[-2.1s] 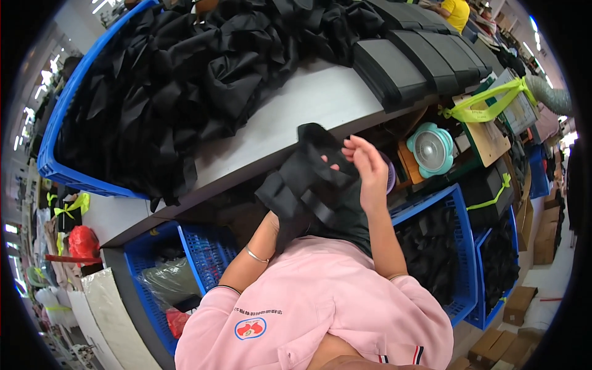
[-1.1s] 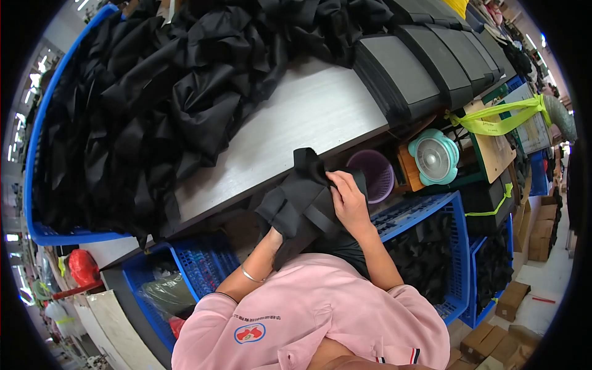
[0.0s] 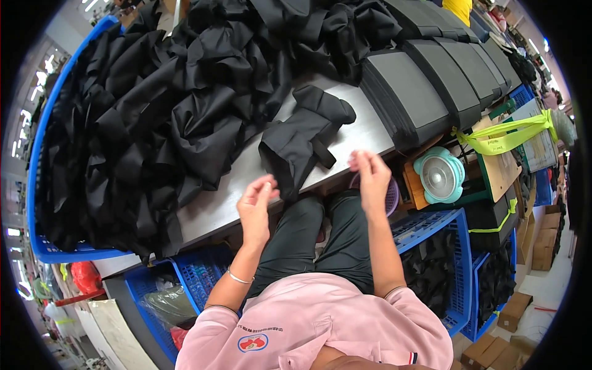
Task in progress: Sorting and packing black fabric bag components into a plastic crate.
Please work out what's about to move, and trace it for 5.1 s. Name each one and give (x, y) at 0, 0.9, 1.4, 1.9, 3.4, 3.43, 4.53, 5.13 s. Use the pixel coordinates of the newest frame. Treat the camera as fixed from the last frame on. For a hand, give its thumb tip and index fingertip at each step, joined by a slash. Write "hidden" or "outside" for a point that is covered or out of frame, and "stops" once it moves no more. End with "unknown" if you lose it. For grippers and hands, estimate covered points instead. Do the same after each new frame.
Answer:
black fabric bag with loop strap: (303, 139) (324, 139) (321, 132) (318, 124) (320, 125) (320, 125) (325, 117) (348, 156)
dark grey stiffener panel: (409, 87) (409, 87) (409, 87) (409, 87) (333, 208) (333, 208) (341, 203) (336, 218)
left hand: (268, 182)/(268, 174) (292, 142)/(314, 140) (290, 149)/(288, 146) (296, 163)/(286, 151) (339, 210)/(356, 204) (340, 209)/(352, 205) (301, 165)/(310, 150) (316, 233)/(316, 200)
right hand: (358, 155)/(353, 152) (341, 165)/(340, 156) (350, 159)/(357, 154) (335, 156)/(341, 149) (360, 253)/(358, 255) (360, 252)/(359, 254) (350, 232)/(356, 207) (350, 187)/(347, 175)

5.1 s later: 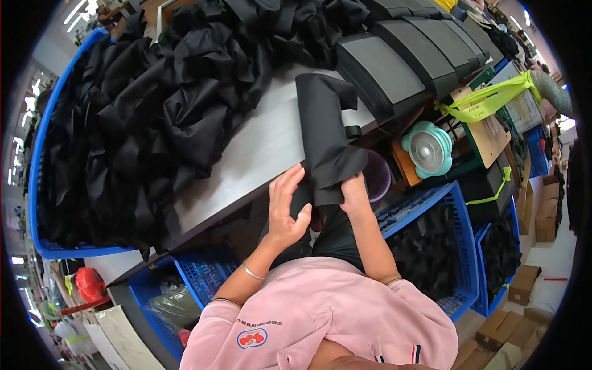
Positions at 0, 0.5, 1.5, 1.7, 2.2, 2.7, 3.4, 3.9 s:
black fabric bag with loop strap: (328, 129) (333, 139) (318, 147) (318, 146) (320, 144) (317, 128) (313, 125) (303, 136)
left hand: (306, 205)/(300, 170) (310, 188)/(319, 159) (312, 203)/(315, 170) (310, 202)/(315, 171) (311, 205)/(319, 177) (278, 186)/(279, 170) (309, 188)/(314, 192) (286, 199)/(284, 195)
right hand: (335, 160)/(332, 151) (347, 165)/(338, 156) (340, 171)/(324, 166) (340, 171)/(324, 167) (340, 169)/(324, 162) (304, 173)/(307, 158) (296, 183)/(297, 167) (296, 187)/(297, 177)

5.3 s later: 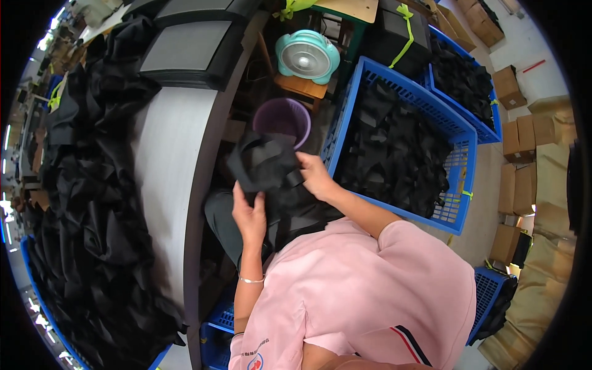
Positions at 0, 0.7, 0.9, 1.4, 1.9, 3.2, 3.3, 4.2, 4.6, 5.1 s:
black fabric bag with loop strap: hidden hidden hidden (138, 152) (170, 182) (186, 228) (180, 221) (242, 229) (235, 228) (209, 257)
left hand: (258, 191)/(241, 174) (235, 205)/(233, 196) (239, 200)/(237, 190) (206, 212)/(209, 199) (175, 212)/(168, 206) (131, 217)/(134, 212) (126, 216)/(128, 213) (193, 224)/(201, 213) (210, 214)/(226, 199) (180, 216)/(161, 202)
right hand: (288, 171)/(283, 164) (288, 122)/(284, 117) (175, 126)/(170, 124) (170, 182)/(156, 174) (212, 219)/(200, 223) (253, 248)/(248, 243) (253, 231)/(246, 227) (194, 190)/(201, 194) (245, 246)/(237, 246) (210, 223)/(206, 213)

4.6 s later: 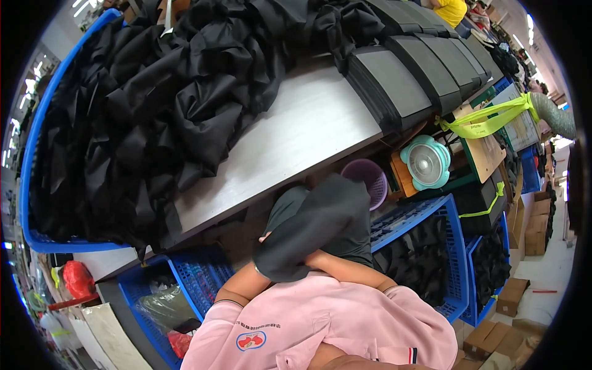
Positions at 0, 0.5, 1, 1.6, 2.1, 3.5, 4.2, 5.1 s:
black fabric bag with loop strap: (313, 227) (274, 226) (299, 218) (282, 206) (298, 129) (322, 116) (306, 117) (307, 119)
dark grey stiffener panel: (393, 81) (393, 81) (393, 81) (393, 81) (393, 81) (393, 81) (393, 81) (359, 121)
left hand: (349, 208)/(363, 210) (297, 179)/(284, 150) (308, 170)/(311, 162) (266, 186)/(279, 176) (274, 179)/(278, 171) (332, 128)/(337, 138) (270, 137)/(273, 130) (333, 186)/(340, 160)
right hand: (279, 240)/(272, 234) (309, 206)/(313, 197) (335, 163)/(329, 167) (325, 210)/(324, 202) (355, 121)/(357, 114) (323, 154)/(325, 144) (343, 143)/(347, 137) (361, 171)/(366, 162)

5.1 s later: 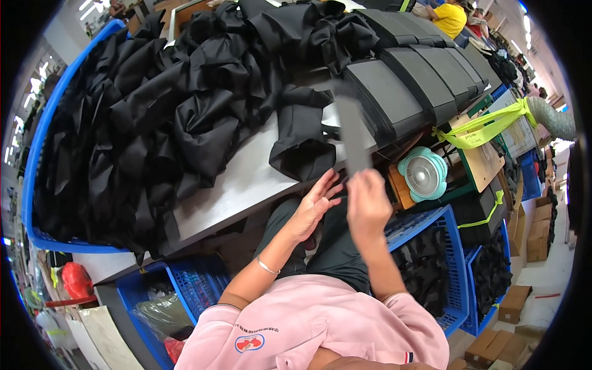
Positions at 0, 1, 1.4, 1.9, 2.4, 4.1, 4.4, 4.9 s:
black fabric bag with loop strap: (303, 134) (303, 134) (303, 124) (326, 150) (328, 164) (312, 160) (319, 150) (303, 164)
dark grey stiffener panel: (352, 134) (336, 210) (322, 203) (326, 206) (328, 222) hidden hidden hidden
left hand: (325, 198)/(334, 172) (307, 195)/(305, 181) (280, 165)/(281, 156) (307, 220)/(321, 212) (307, 217)/(311, 201) (278, 211)/(279, 196) (295, 211)/(301, 207) (303, 224)/(305, 219)
right hand: (354, 183)/(359, 175) (344, 235)/(344, 216) (328, 208)/(332, 186) (321, 176)/(322, 164) (340, 179)/(334, 171) (308, 186)/(305, 176) (297, 199)/(295, 186) (288, 210)/(293, 206)

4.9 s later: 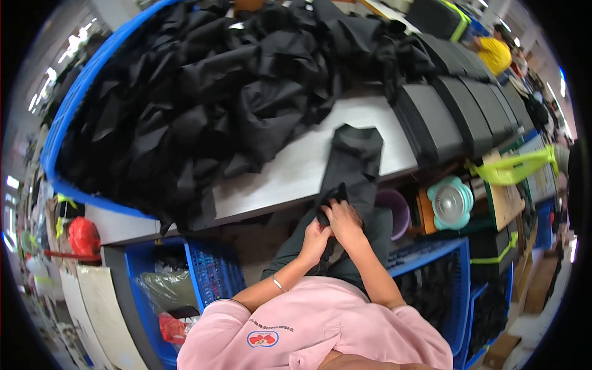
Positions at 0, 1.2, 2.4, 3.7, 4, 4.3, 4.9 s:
black fabric bag with loop strap: (352, 171) (346, 244) (435, 300) hidden hidden hidden hidden
black fabric bag piece: hidden hidden hidden (329, 94) (360, 136) (371, 161) (381, 161)
left hand: (336, 228)/(338, 224) (316, 243)/(330, 250) (379, 247)/(379, 241) (345, 222)/(350, 217) (340, 195)/(331, 178) (351, 170)/(338, 148) (363, 170)/(362, 170)
right hand: (325, 212)/(330, 210) (383, 225)/(375, 217) (439, 309)/(444, 306) (324, 132)/(324, 123) (366, 176)/(365, 170) (368, 204)/(370, 197) (374, 201)/(376, 198)

